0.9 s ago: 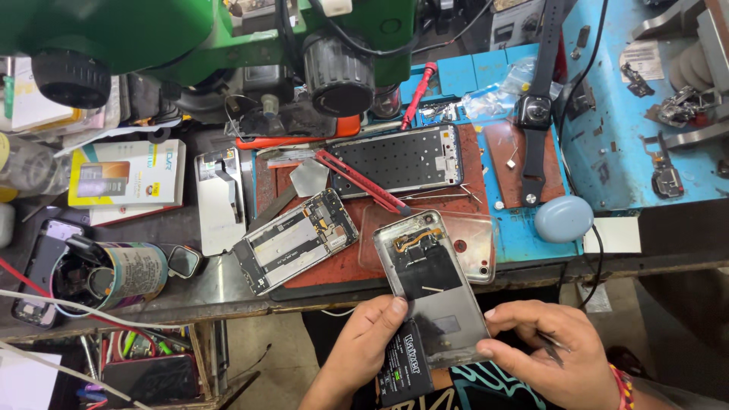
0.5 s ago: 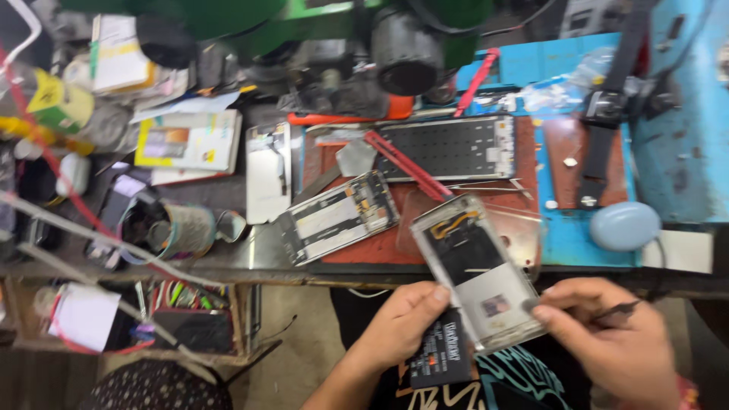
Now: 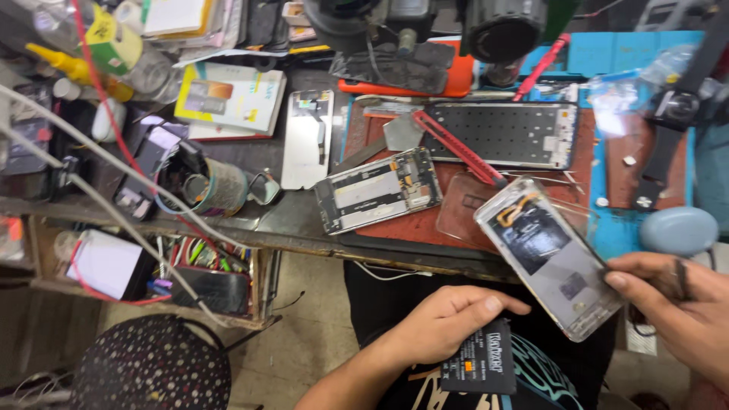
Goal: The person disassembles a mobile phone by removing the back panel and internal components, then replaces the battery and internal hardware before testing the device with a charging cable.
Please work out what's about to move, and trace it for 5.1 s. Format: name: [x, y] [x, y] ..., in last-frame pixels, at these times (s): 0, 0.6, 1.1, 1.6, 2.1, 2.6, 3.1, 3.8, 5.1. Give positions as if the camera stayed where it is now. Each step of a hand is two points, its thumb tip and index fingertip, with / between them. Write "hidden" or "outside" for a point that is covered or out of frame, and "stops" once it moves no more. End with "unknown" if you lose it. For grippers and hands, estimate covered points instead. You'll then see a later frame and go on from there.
silver phone back panel: [549, 260] [541, 246] [694, 218] [569, 238] [535, 236] [516, 246] stops
black phone battery: [481, 356] [450, 362] [435, 369] [426, 370] [431, 355] [385, 350] [392, 345] [389, 399] [372, 378]
metal tweezers: [682, 280] [632, 232] outside [668, 206] [673, 253] [574, 361] [486, 319] [448, 371] [469, 380]
left hand: [496, 303]/[522, 315] [463, 314]/[486, 313] [449, 323]/[471, 317] [436, 324]/[460, 318] [423, 325]/[442, 305] [393, 319]/[409, 321] [403, 313]/[405, 288] [399, 373]/[398, 367] [392, 364]/[391, 358]
right hand: [617, 277]/[612, 268] [611, 244]/[612, 223] outside [645, 230]/[641, 214] [638, 257]/[647, 231] [568, 382]/[553, 360] [489, 335]/[489, 318] [448, 390]/[454, 373] [476, 404]/[474, 389]

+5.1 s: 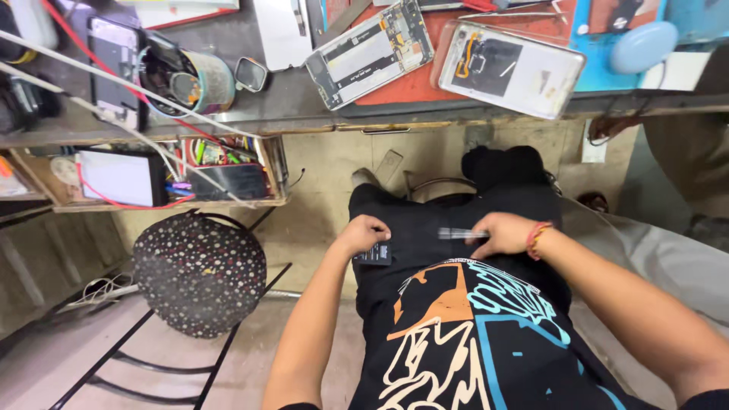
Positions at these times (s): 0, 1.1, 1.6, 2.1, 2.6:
black phone battery: [374, 252] [335, 291] [345, 283] [451, 215] [573, 131]
metal tweezers: [462, 233] [501, 199] [495, 213] [491, 196] [688, 123]
left hand: [389, 237]/[388, 232] [361, 272]/[360, 268] [354, 253]/[350, 255] [444, 191]/[444, 184] [494, 336]/[520, 279]
right hand: [471, 251]/[467, 240] [497, 226]/[502, 233] [501, 230]/[505, 237] [478, 211]/[465, 200] [617, 146]/[607, 133]

